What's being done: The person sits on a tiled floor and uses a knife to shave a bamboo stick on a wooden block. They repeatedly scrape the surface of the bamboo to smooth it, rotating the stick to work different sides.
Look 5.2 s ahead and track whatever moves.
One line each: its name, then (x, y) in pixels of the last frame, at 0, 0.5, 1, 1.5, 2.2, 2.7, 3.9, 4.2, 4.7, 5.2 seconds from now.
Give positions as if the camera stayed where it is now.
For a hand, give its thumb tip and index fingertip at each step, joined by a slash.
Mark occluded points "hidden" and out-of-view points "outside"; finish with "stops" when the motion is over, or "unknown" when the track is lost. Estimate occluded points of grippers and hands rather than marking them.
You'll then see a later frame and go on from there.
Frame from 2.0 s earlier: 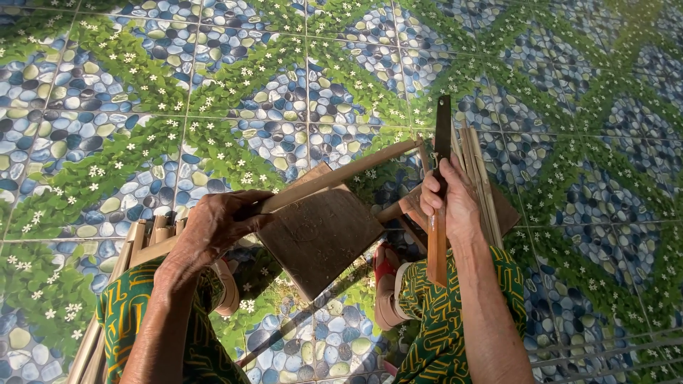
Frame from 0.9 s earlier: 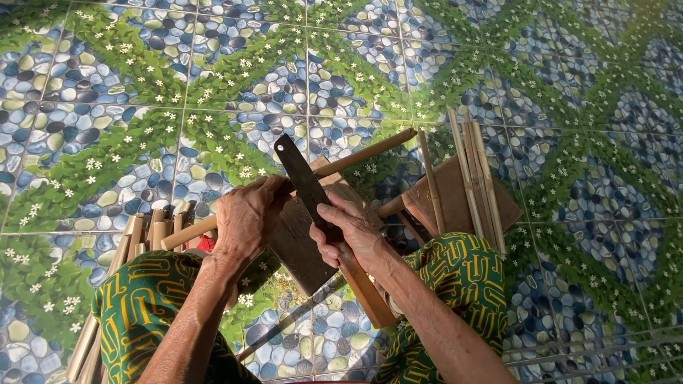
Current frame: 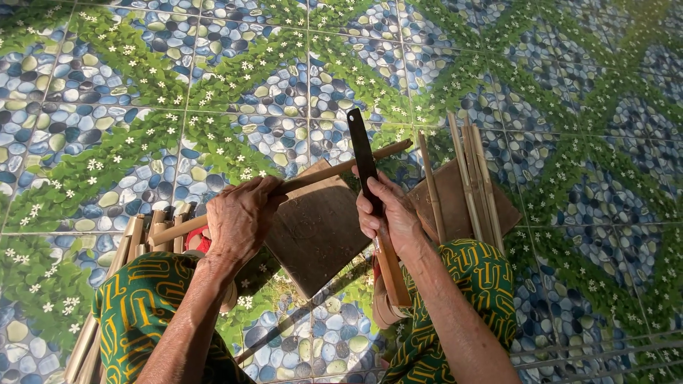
knife with dark blade and wooden handle: (376, 205) (403, 197) (342, 222) (338, 225) (337, 227) (337, 228) (396, 198) (356, 216) (348, 220) (355, 215)
split bamboo stick: (283, 188) (273, 191) (286, 197) (286, 198) (287, 195) (290, 193) (275, 202) (292, 196) stops
left hand: (281, 194)/(279, 194) (275, 194)/(275, 191) (287, 209)/(288, 190) (290, 212)/(286, 191) (292, 211)/(286, 188) (292, 209)/(288, 188) (286, 211)/(283, 203) (292, 209)/(289, 204) (296, 204)/(289, 209) (294, 207)/(288, 199)
right hand: (368, 181)/(352, 169) (398, 170)/(384, 158) (332, 201)/(322, 190) (328, 206)/(315, 201) (328, 207)/(310, 200) (329, 209)/(312, 205) (393, 168)/(380, 167) (349, 192)/(332, 191) (337, 199)/(320, 198) (348, 194)/(329, 195)

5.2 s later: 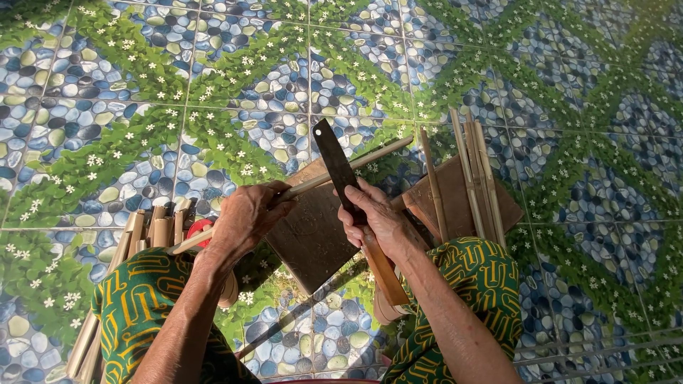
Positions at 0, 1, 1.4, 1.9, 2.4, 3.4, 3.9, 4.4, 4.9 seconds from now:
knife with dark blade and wooden handle: (356, 211) (345, 223) (342, 224) (337, 227) (360, 212) (351, 214) (342, 224) (357, 211) (373, 200)
right hand: (350, 190)/(330, 191) (336, 201)/(319, 196) (330, 203)/(316, 199) (326, 208)/(312, 201) (352, 186)/(339, 184) (342, 191)/(328, 192) (331, 201)/(315, 198) (350, 186)/(334, 188) (368, 174)/(352, 174)

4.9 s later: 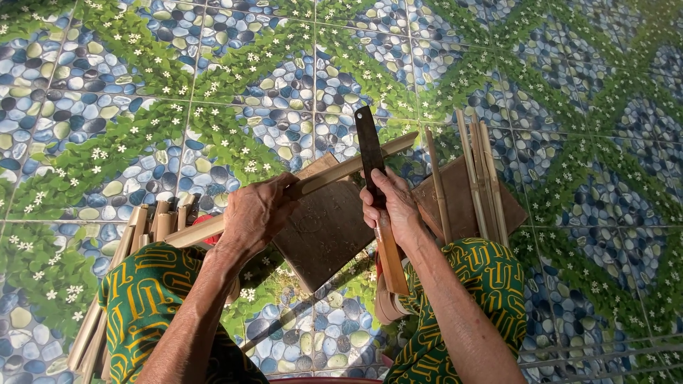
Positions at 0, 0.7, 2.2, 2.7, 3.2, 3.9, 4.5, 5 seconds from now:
knife with dark blade and wooden handle: (379, 199) (360, 210) (355, 212) stops
right hand: (374, 173)/(358, 172) (351, 185)/(338, 184) (345, 190)/(332, 187) stops

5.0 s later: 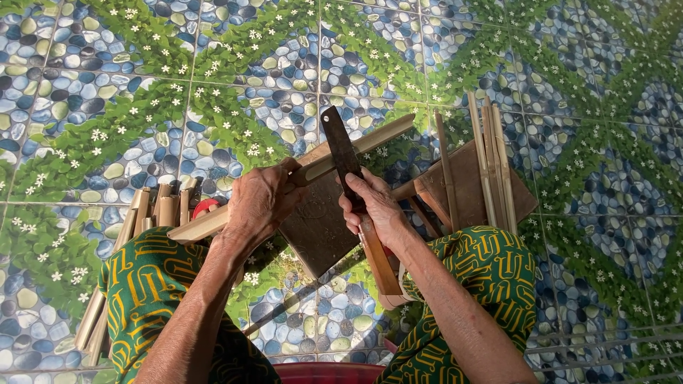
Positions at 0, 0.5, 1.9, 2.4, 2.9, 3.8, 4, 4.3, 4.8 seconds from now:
knife with dark blade and wooden handle: (357, 201) (350, 207) (354, 208) (376, 194) (378, 194) (401, 188) (410, 186) (440, 179) (406, 183)
split bamboo stick: (293, 179) (295, 178) (302, 172) (300, 176) (301, 177) (295, 172) (288, 174) (278, 170) (283, 175)
left hand: (301, 194)/(297, 172) (300, 190)/(297, 166) (304, 187)/(300, 169) (306, 189)/(301, 170) (304, 189)/(302, 171) (300, 183)/(297, 162) (293, 185)/(290, 168) (286, 183)/(281, 164) (292, 187)/(289, 168)
right hand: (349, 178)/(333, 176) (342, 185)/(325, 176) (346, 187)/(346, 156) (367, 169)/(367, 144) (369, 168)/(371, 143) (395, 164)/(398, 137) (404, 160)/(402, 137) (441, 149)/(439, 130) (402, 157)/(404, 131)

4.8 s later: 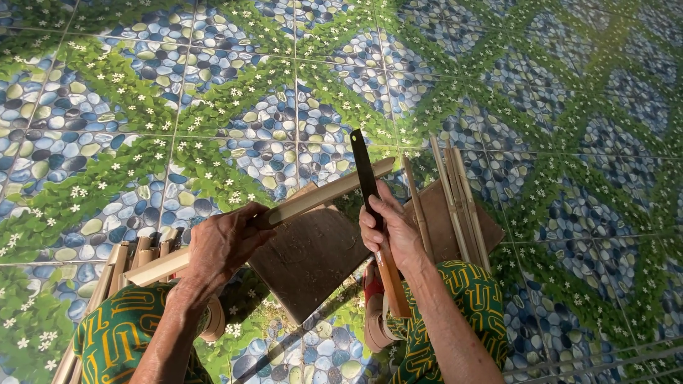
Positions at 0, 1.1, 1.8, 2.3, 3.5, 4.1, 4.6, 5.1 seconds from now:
knife with dark blade and wooden handle: (378, 222) (336, 248) (387, 218) (373, 224) (366, 228) (347, 241) (356, 233) (342, 247)
split bamboo stick: (261, 222) (272, 220) (268, 222) (273, 222) (268, 222) (275, 219) (296, 205) (302, 201)
left hand: (270, 233)/(268, 215) (281, 232)/(275, 214) (278, 233)/(273, 216) (281, 232)/(276, 217) (278, 232)/(272, 218) (281, 231)/(274, 214) stops
right hand: (371, 199)/(372, 175) (326, 231)/(326, 201) (381, 195)/(383, 174) (365, 202)/(366, 179) (357, 204)/(354, 185) (337, 221)/(334, 192) (344, 211)/(344, 184) (329, 228)/(327, 196)

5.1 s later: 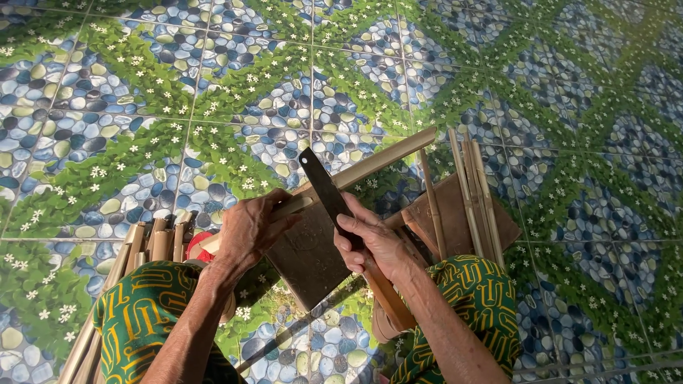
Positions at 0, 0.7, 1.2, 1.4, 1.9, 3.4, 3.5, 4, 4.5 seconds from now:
knife with dark blade and wooden handle: (355, 238) (355, 236) (368, 226) (369, 226) (403, 215) (390, 220) (387, 223) (374, 234) (341, 246)
split bamboo stick: (317, 190) (297, 203) (297, 200) (298, 200) (294, 205) (288, 191) (290, 191) (299, 196) (299, 194)
left hand: (297, 217)/(292, 203) (294, 218)/(287, 204) (294, 218)/(287, 203) (294, 217)/(288, 204) (293, 221)/(284, 206) (277, 200)/(282, 191) (282, 201)/(283, 194) (284, 206)/(285, 208) (285, 206)/(281, 215)
right hand: (343, 219)/(342, 187) (344, 215)/(348, 188) (358, 206)/(360, 179) (359, 207)/(362, 179) (397, 189)/(393, 174) (386, 189)/(383, 181) (381, 191)/(376, 181) (365, 204)/(362, 184) (326, 221)/(321, 190)

